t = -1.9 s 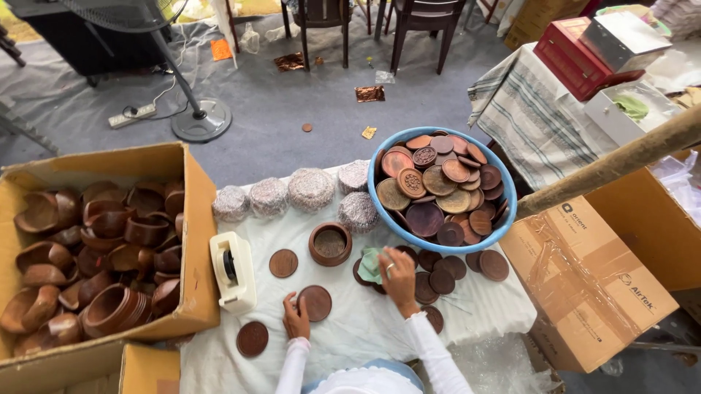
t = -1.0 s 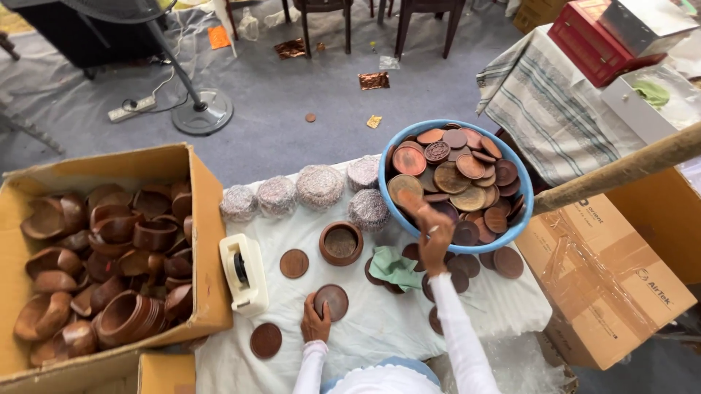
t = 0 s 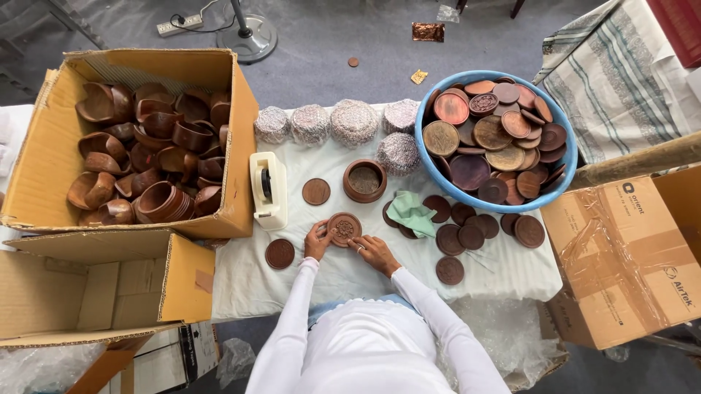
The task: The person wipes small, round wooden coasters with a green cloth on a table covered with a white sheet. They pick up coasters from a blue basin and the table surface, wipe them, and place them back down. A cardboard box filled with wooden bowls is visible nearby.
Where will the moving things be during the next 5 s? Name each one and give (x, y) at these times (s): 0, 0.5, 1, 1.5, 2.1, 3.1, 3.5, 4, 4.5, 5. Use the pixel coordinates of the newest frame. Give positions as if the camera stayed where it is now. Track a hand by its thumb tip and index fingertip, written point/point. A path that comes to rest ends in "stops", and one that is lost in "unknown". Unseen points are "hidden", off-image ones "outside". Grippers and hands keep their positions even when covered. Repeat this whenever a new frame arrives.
light brown carved coaster: (344, 230) (368, 180) (368, 177) (366, 177) (384, 242) (390, 256) stops
dark reddish rimmed coaster: hidden hidden hidden hidden hidden hidden hidden hidden (389, 171) (363, 185)
tan wooden coaster: (440, 138) (440, 138) (440, 138) (440, 138) (440, 138) (448, 156) (484, 177) (461, 173) stops
dark purple wooden coaster: (469, 171) (469, 171) (469, 171) (469, 171) (469, 171) hidden hidden (508, 164) (505, 197) (505, 197)
right hand: (359, 248)/(348, 238) (379, 200)/(371, 189) (367, 189)/(375, 171) (355, 193)/(375, 157) (374, 260)/(392, 220) (435, 152)/(442, 138) (474, 170)/(487, 151) (517, 155)/(518, 152) (394, 176)/(393, 173) (367, 207)/(357, 193)

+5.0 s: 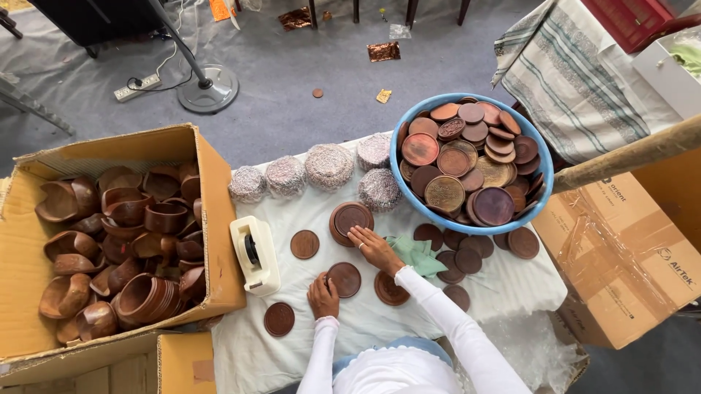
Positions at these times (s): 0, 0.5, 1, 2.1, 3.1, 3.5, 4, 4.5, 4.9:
dark reddish rimmed coaster: (352, 220) (350, 220) (456, 209) (487, 183) stops
small dark carved coaster: hidden hidden hidden (406, 181) (351, 221) (347, 220) (346, 222) (346, 220) (341, 212)
right hand: (360, 243)/(348, 230) (340, 239)/(353, 204) (447, 193)/(451, 187) (417, 190)/(415, 187) (363, 235)/(355, 230) (347, 235)/(355, 216) (351, 222)/(352, 223) (359, 227)/(359, 223) (343, 223)/(334, 221)

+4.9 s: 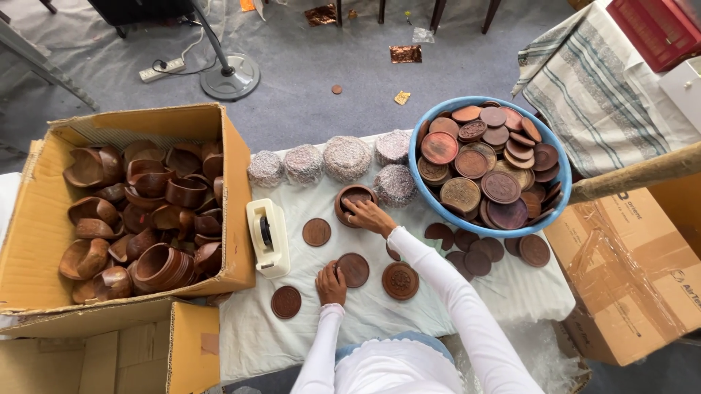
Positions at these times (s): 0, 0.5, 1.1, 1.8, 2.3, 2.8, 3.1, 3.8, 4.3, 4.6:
green cloth: (427, 247) (427, 247) (426, 255) (358, 281) (345, 274) (336, 267) (356, 264) (361, 256) (361, 267) (347, 267)
small dark carved coaster: (356, 205) (365, 198) (382, 241) stops
left hand: (339, 267)/(335, 260) (341, 268)/(337, 261) (345, 268)/(337, 260) (339, 268)/(339, 263) (328, 266)/(337, 260) (322, 264)/(340, 259) (324, 263)/(344, 259) (322, 263)/(338, 260) (314, 263)/(330, 262) (316, 267)/(334, 263)
right hand: (357, 215)/(348, 213) (372, 210)/(372, 206) (412, 258)/(416, 235) (348, 293)/(342, 269) (332, 303)/(329, 273) (324, 282)/(325, 260) (345, 282)/(347, 256) (344, 277)/(345, 247) (345, 294)/(340, 262) (332, 299)/(331, 257)

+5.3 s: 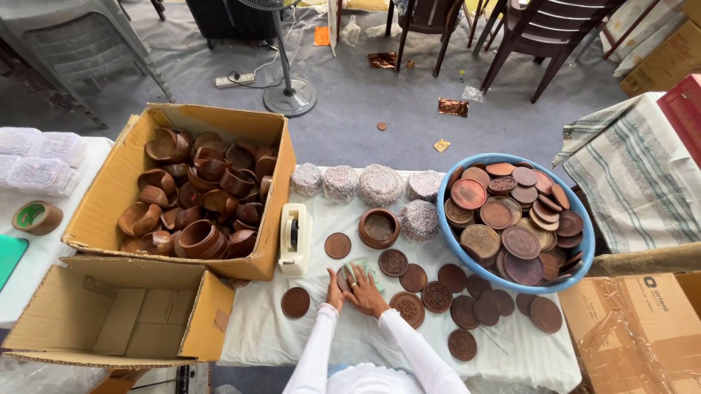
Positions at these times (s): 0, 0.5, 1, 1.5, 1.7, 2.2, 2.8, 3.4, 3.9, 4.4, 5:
green cloth: (359, 271) (360, 266) (369, 279) (343, 274) (361, 281) (346, 273) (347, 267) (362, 271) (390, 265) (363, 276) (363, 277)
plain brown wooden coaster: (347, 279) (347, 276) (352, 278) (357, 276) (351, 279) (356, 275) (341, 282) (352, 276) (362, 286) (354, 293) (353, 294)
left hand: (328, 264)/(348, 264) (327, 266)/(351, 268) (324, 270)/(349, 265) (324, 273)/(342, 267) (322, 272)/(349, 267) (323, 271)/(342, 267) (322, 271)/(343, 267) (341, 270)/(353, 268) (353, 277)/(358, 274) (334, 274)/(357, 278) (330, 278)/(357, 281)
right hand: (343, 290)/(349, 266) (337, 287)/(349, 258) (355, 307)/(356, 277) (334, 291)/(329, 272) (342, 309)/(340, 281) (330, 291)/(327, 270) (332, 286)/(341, 262) (360, 286)/(357, 266) (393, 274)/(395, 258) (357, 287)/(349, 270) (345, 296)/(347, 273)

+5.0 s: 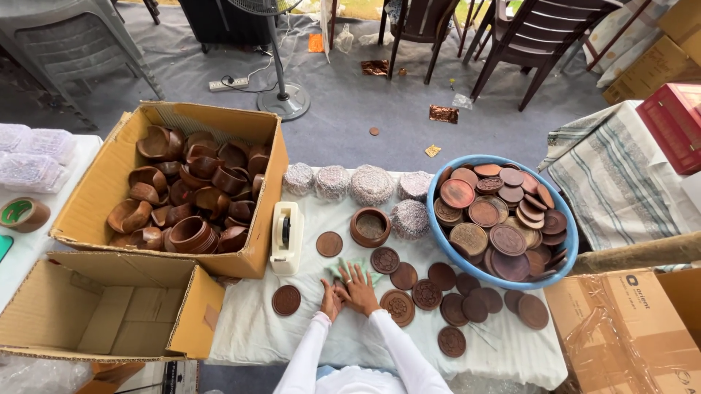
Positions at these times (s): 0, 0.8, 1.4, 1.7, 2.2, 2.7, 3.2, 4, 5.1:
green cloth: (353, 271) (354, 269) (357, 266) (341, 278) (352, 268) (367, 272) (353, 284) (367, 276) (361, 238)
plain brown wooden coaster: (343, 289) (344, 287) (345, 283) (356, 277) (344, 281) (350, 281) (355, 279) (349, 284) (351, 241)
left hand: (320, 273)/(347, 276) (319, 273)/(350, 271) (319, 271)/(349, 278) (320, 277)/(344, 274) (315, 273)/(348, 274) (317, 274)/(346, 272) (320, 276)/(350, 275) (323, 275)/(346, 275) (350, 247)/(350, 246)
right hand: (335, 290)/(337, 268) (331, 288)/(344, 261) (335, 286)/(346, 258) (332, 305)/(328, 279) (331, 289)/(336, 262) (344, 292)/(353, 264) (344, 314)/(345, 283) (348, 300)/(354, 271) (345, 243)/(339, 230)

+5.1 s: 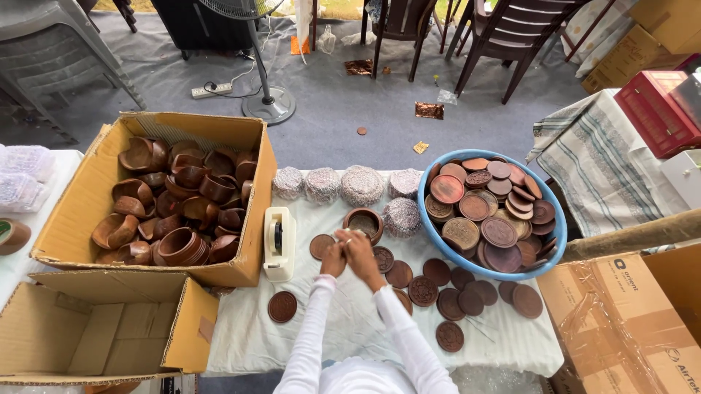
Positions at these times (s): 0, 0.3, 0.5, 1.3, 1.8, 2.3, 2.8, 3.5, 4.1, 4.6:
green cloth: (357, 236) (363, 239) (365, 266) (367, 256) (371, 247) (359, 264) (357, 270) (363, 267) (348, 258) (347, 266)
plain brown wooden coaster: (347, 240) (356, 243) (365, 245) (361, 252) (354, 243) (351, 254) (349, 260) (359, 255) (346, 243) (341, 254)
left hand: (346, 247)/(346, 245) (355, 246)/(353, 236) (358, 245)/(354, 242) (355, 256)/(353, 244) (354, 269)/(383, 257) outside/(491, 373) outside (457, 275)/(431, 189) (332, 235)/(337, 237) (333, 244)/(336, 244)
right hand: (342, 242)/(335, 230) (366, 230)/(363, 229) (382, 236)/(373, 231) (367, 234)/(365, 230) (369, 241)/(374, 236) (364, 246)/(364, 243) (361, 250)/(362, 248) (369, 249)/(372, 245) (351, 247)/(366, 233) (354, 243)/(347, 241)

